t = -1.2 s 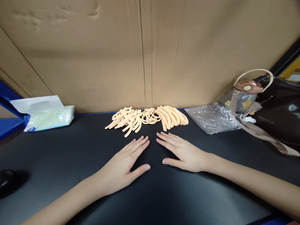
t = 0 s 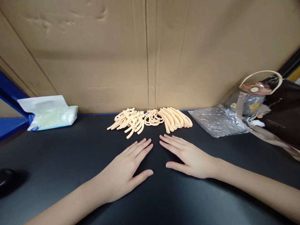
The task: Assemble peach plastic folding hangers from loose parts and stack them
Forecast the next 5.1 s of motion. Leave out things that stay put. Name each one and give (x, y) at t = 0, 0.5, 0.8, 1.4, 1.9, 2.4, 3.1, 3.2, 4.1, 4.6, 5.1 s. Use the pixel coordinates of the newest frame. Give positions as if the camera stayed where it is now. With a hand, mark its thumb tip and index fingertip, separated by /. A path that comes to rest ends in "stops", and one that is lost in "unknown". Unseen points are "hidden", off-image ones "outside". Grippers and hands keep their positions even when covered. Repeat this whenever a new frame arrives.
peach notched hanger extension: (142, 127) (142, 127) (142, 127) (142, 127) (142, 127) (140, 126) (169, 166) (169, 163) (167, 165) (164, 168) (161, 169)
peach notched hanger extension: hidden hidden hidden hidden hidden hidden hidden hidden hidden (126, 125) (166, 150)
left hand: (152, 172)/(154, 147) (150, 171)/(154, 146) (150, 171)/(153, 146) (149, 170)/(154, 147) (137, 139)/(138, 134) (138, 132)/(138, 134) (155, 166)/(159, 170) (155, 164)/(157, 168) (133, 130)/(127, 132) (128, 126)/(126, 129) (147, 154)/(148, 151)

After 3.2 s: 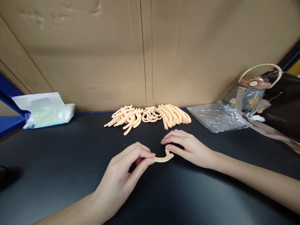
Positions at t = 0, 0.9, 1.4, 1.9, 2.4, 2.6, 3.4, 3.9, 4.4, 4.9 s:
peach notched hanger extension: (166, 158) (164, 161) (162, 164) (158, 165) stops
peach notched hanger extension: hidden hidden (123, 121) (163, 145) (158, 157) stops
peach hanger hook: hidden hidden hidden hidden hidden hidden (154, 114) (155, 108) (148, 148) (150, 151)
left hand: (150, 158)/(153, 163) (130, 126)/(124, 128) (124, 123)/(123, 126) (143, 149)/(145, 146) (143, 161)/(144, 166) (143, 159)/(143, 163) (143, 146)/(140, 153) (143, 147)/(140, 153) (144, 143)/(149, 138) (145, 145)/(148, 140)
right hand: (166, 146)/(160, 141) (167, 170)/(169, 158) (166, 173)/(160, 163) (176, 130)/(175, 123) (166, 148)/(167, 152) (166, 148)/(167, 151) (157, 113)/(160, 117) (157, 111)/(160, 116) (151, 149)/(154, 151) (149, 145)/(154, 141)

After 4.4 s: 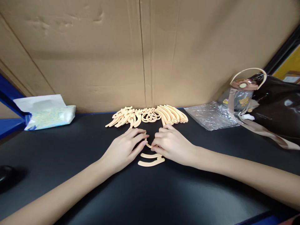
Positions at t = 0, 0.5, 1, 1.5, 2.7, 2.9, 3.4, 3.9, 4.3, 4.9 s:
peach notched hanger extension: (158, 161) (158, 161) (158, 161) (158, 161) (163, 168) (165, 176) stops
peach notched hanger extension: (156, 156) (156, 156) (156, 156) (156, 156) (161, 164) (163, 172) stops
peach hanger hook: (149, 146) (150, 148) (151, 148) (151, 150) (150, 163) (149, 169) (149, 166) stops
peach curved hanger arm: hidden hidden hidden hidden (170, 124) (156, 137) (157, 145) (159, 144) (153, 147) (152, 145)
peach curved hanger arm: hidden hidden hidden hidden (173, 126) (158, 133) (158, 140) (160, 138) (162, 137) (159, 140)
left hand: (145, 141)/(149, 136) (146, 142)/(148, 138) (146, 142)/(148, 138) (146, 143)/(149, 140) (150, 152)/(153, 151) (151, 156)/(159, 156) (150, 149)/(150, 142) (149, 149)/(155, 145) (151, 150)/(151, 146) (151, 147)/(152, 140)
right hand: (151, 147)/(154, 148) (150, 142)/(154, 139) (164, 110)/(169, 107) (165, 110)/(168, 106) (165, 119)/(164, 109) (162, 138)/(158, 126) (163, 140)/(163, 135) (176, 139)/(168, 144) (177, 139)/(170, 143) (174, 147)/(165, 149)

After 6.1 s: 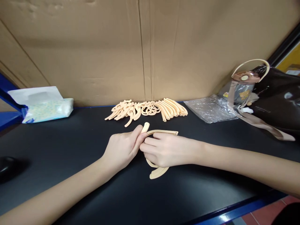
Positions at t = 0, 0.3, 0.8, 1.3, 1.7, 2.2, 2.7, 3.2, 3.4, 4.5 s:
peach hanger hook: (150, 162) (156, 135) (161, 121) (161, 121) (160, 122) (161, 123) (164, 118) (142, 110) (143, 111) (154, 119)
peach curved hanger arm: (143, 130) (144, 132) (140, 143) (147, 142) (147, 143) (145, 143) (138, 139) (127, 135) (129, 136) (129, 140)
left hand: (143, 132)/(141, 137) (143, 132)/(142, 134) (148, 141)/(146, 141) (153, 144)/(152, 146) (153, 145)/(152, 147) (155, 147)/(152, 148) (150, 139)/(152, 134) (139, 128)/(137, 123) (139, 130)/(139, 126) (150, 134)/(151, 139)
right hand: (148, 151)/(151, 153) (163, 132)/(163, 135) (159, 131)/(161, 129) (160, 132)/(160, 128) (159, 134)/(161, 131) (157, 135)/(161, 132) (160, 129)/(163, 128) (172, 129)/(171, 128) (165, 136)/(165, 132) (165, 134)/(170, 135)

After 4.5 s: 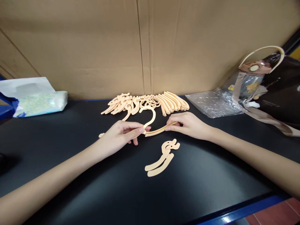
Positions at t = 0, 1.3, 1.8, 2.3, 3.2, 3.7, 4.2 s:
peach hanger hook: (153, 113) (156, 117) (154, 115) (145, 111) (159, 110) (158, 111) (159, 116)
peach curved hanger arm: (126, 135) (127, 134) (129, 132) (126, 137) (141, 140) (142, 139) (144, 142)
peach curved hanger arm: (161, 130) (161, 130) (163, 129) (161, 128) (181, 126) (180, 126) (179, 130)
left hand: (148, 129)/(150, 134) (148, 134)/(146, 135) (149, 132)/(145, 135) (147, 128)/(144, 126) (132, 146)/(135, 140) (132, 148)/(136, 142) (137, 152)/(138, 145)
right hand: (164, 129)/(170, 130) (166, 129)/(169, 128) (165, 125)/(171, 127) (164, 122)/(170, 128) (184, 125)/(189, 125) (186, 128)/(191, 129) (184, 132)/(188, 131)

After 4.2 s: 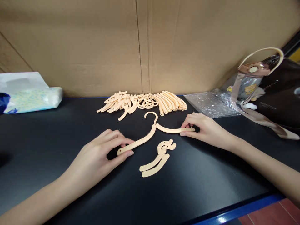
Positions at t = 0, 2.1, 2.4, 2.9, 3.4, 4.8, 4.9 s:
peach notched hanger extension: (158, 159) (123, 155) (127, 163) (119, 129) (124, 138) (117, 143) (113, 143)
peach hanger hook: (156, 116) (155, 115) (164, 112) (170, 112) (169, 114) (164, 117) (165, 117)
peach curved hanger arm: (140, 142) (142, 142) (151, 145) (152, 134) (151, 139) stops
peach curved hanger arm: (175, 131) (171, 131) (185, 132) (196, 124) (193, 121) (186, 128) (186, 128)
left hand: (132, 152)/(133, 145) (129, 148)/(129, 151) (136, 154)/(137, 150) (125, 129)/(116, 137) (137, 143)/(119, 144) (130, 143)/(128, 141) (127, 141)/(129, 141)
right hand: (181, 133)/(184, 132) (164, 135)/(160, 125) (167, 138)/(154, 129) (167, 137)/(164, 135) (167, 141)/(163, 137) (166, 143)/(168, 143) (165, 143)/(168, 143)

